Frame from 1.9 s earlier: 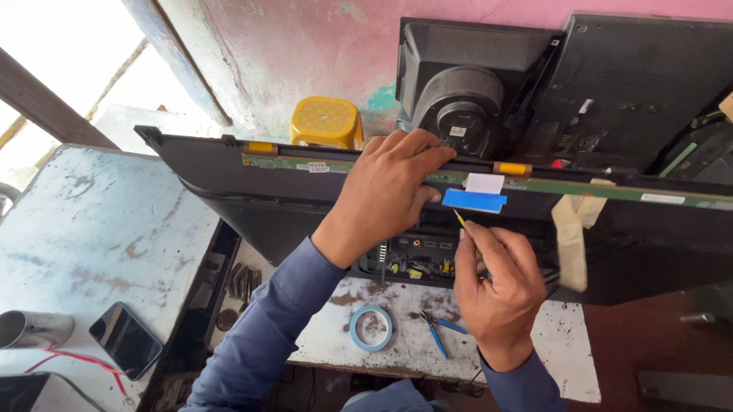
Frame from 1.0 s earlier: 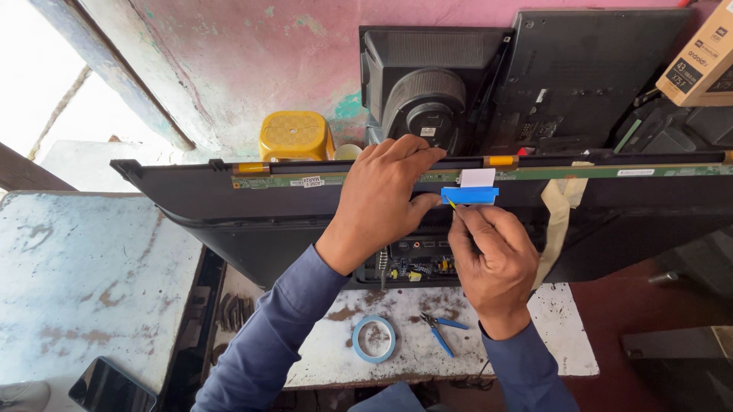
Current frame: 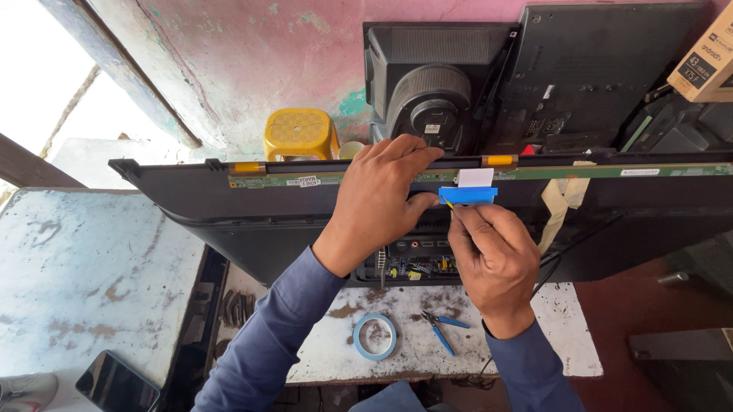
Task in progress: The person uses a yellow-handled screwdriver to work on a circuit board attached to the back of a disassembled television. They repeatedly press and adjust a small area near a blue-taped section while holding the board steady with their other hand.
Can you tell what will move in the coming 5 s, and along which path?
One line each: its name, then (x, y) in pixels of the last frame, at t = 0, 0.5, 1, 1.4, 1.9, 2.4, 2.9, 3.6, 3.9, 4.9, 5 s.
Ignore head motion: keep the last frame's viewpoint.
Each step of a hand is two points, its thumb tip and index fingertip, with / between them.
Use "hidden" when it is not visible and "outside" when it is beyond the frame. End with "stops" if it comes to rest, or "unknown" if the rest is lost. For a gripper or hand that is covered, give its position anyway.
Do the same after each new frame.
left hand: (433, 202)/(440, 152) (433, 201)/(440, 153) (433, 201)/(439, 151) (434, 201)/(439, 151) (434, 203)/(441, 151) (432, 203)/(439, 151) (433, 202)/(439, 150) (437, 194)/(438, 153) (438, 187)/(438, 152) stops

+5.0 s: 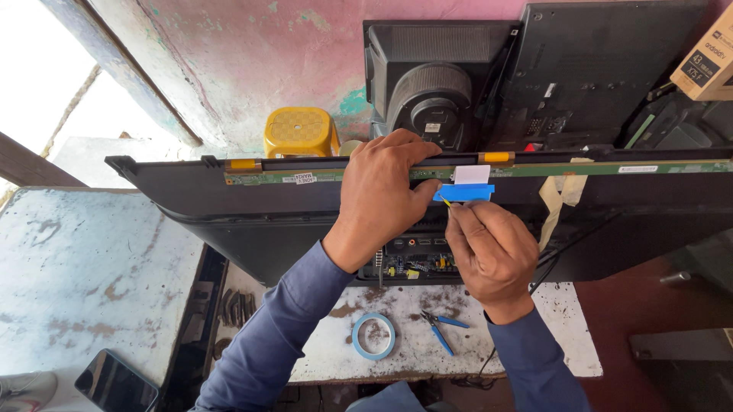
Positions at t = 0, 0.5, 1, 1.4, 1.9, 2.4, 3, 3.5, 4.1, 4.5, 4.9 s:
yellow-handled screwdriver: (448, 205) (448, 203) (448, 202) (452, 198) (450, 200) (450, 203) (459, 202) (493, 210) (502, 216) (508, 220) (519, 226)
left hand: (437, 185)/(435, 153) (438, 184)/(436, 152) (437, 184)/(437, 150) (436, 185)/(436, 154) (435, 184)/(436, 152) (435, 184)/(435, 153) (435, 185)/(438, 153) (434, 187)/(439, 151) (465, 191)/(445, 142) stops
right hand: (453, 212)/(457, 204) (450, 211)/(455, 202) (449, 210)/(456, 202) (455, 206)/(462, 194) (453, 209)/(459, 199) (453, 212)/(460, 201) (463, 210)/(469, 200) (489, 208)/(494, 198) (494, 208)/(501, 199) (496, 206)/(505, 198) (502, 209)/(504, 199)

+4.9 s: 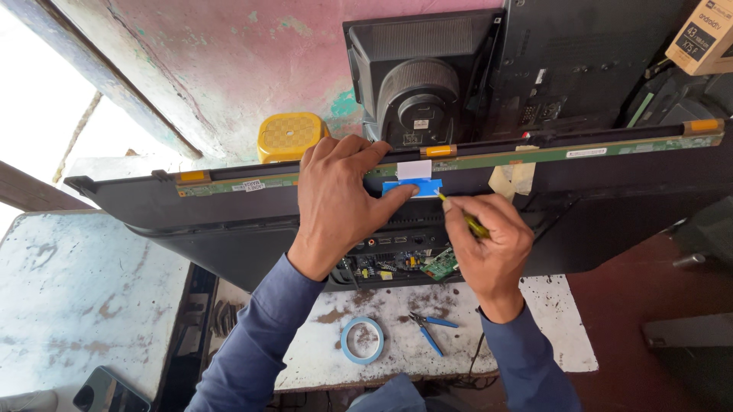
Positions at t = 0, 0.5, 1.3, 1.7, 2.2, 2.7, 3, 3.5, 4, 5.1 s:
yellow-handled screwdriver: (470, 222) (473, 220) (474, 222) (476, 219) (462, 223) (415, 223) (407, 235) (401, 213) stops
left hand: (411, 190)/(386, 145) (409, 190)/(386, 144) (412, 190)/(386, 143) (411, 192)/(388, 146) (411, 193)/(384, 149) (375, 202)/(392, 139) stops
right hand: (452, 206)/(453, 196) (455, 201)/(456, 196) (453, 205)/(455, 198) (457, 200)/(459, 192) (453, 216)/(458, 205) (416, 228)/(419, 219) (396, 226)/(400, 215) (404, 217)/(404, 211) (402, 217)/(404, 208) (405, 213)/(406, 203)

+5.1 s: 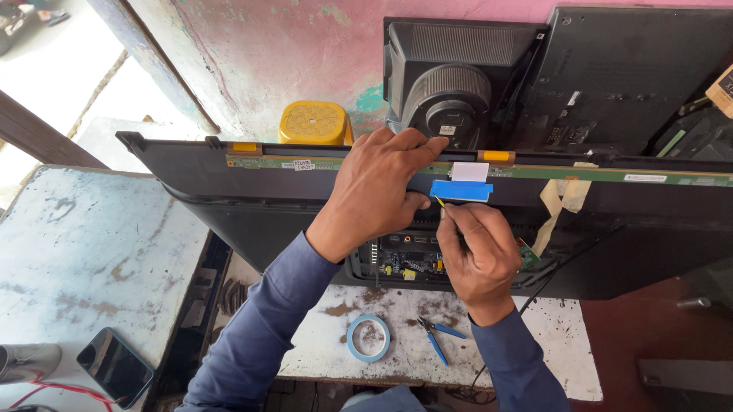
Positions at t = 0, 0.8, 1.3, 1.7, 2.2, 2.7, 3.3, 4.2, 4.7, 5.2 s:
yellow-handled screwdriver: (443, 207) (446, 209) (447, 209) (455, 220) (468, 231) (466, 230) (468, 231) (446, 216) (444, 214) (466, 231)

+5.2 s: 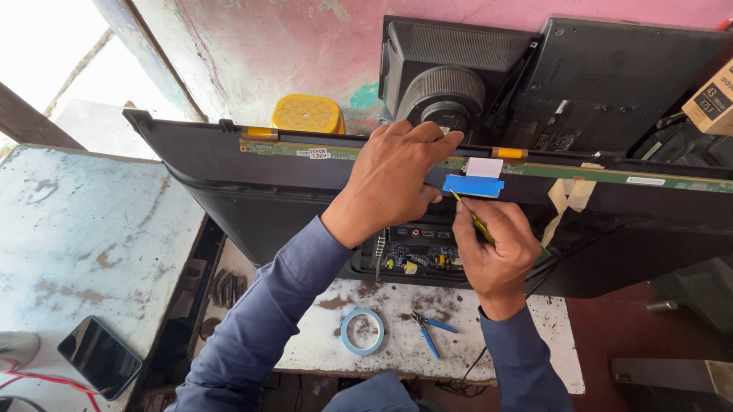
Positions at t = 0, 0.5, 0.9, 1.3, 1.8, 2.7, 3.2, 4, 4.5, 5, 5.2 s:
yellow-handled screwdriver: (476, 222) (474, 222) (467, 210) (470, 211) (478, 219) (485, 230) (492, 232) (496, 237) (473, 232) (490, 235) (494, 236)
right hand: (461, 207)/(467, 195) (460, 209)/(466, 196) (466, 211)/(472, 202) (467, 211)/(473, 202) (468, 210)/(475, 200) (482, 215)/(488, 205) (490, 215)/(498, 205) (491, 217)/(501, 209) (472, 215)/(480, 207) (487, 214)/(497, 206) (491, 214)/(501, 205)

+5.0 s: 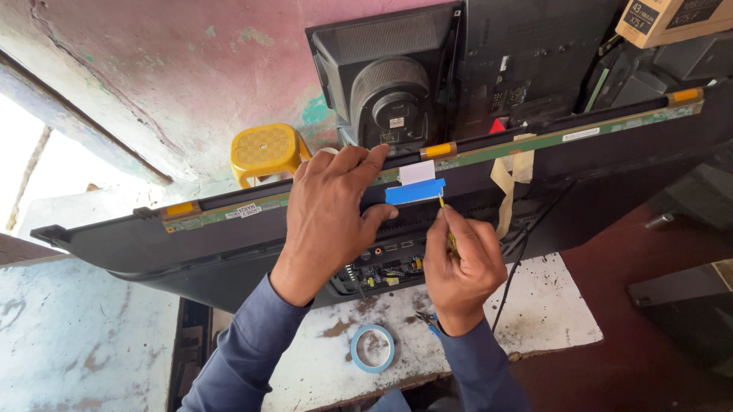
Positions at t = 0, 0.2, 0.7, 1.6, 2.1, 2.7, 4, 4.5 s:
left hand: (391, 214)/(384, 145) (391, 215)/(384, 143) (416, 195)/(382, 148) (423, 196)/(383, 149) (422, 195)/(382, 148) (424, 195)/(382, 148) (418, 197)/(382, 150) (418, 196)/(382, 151)

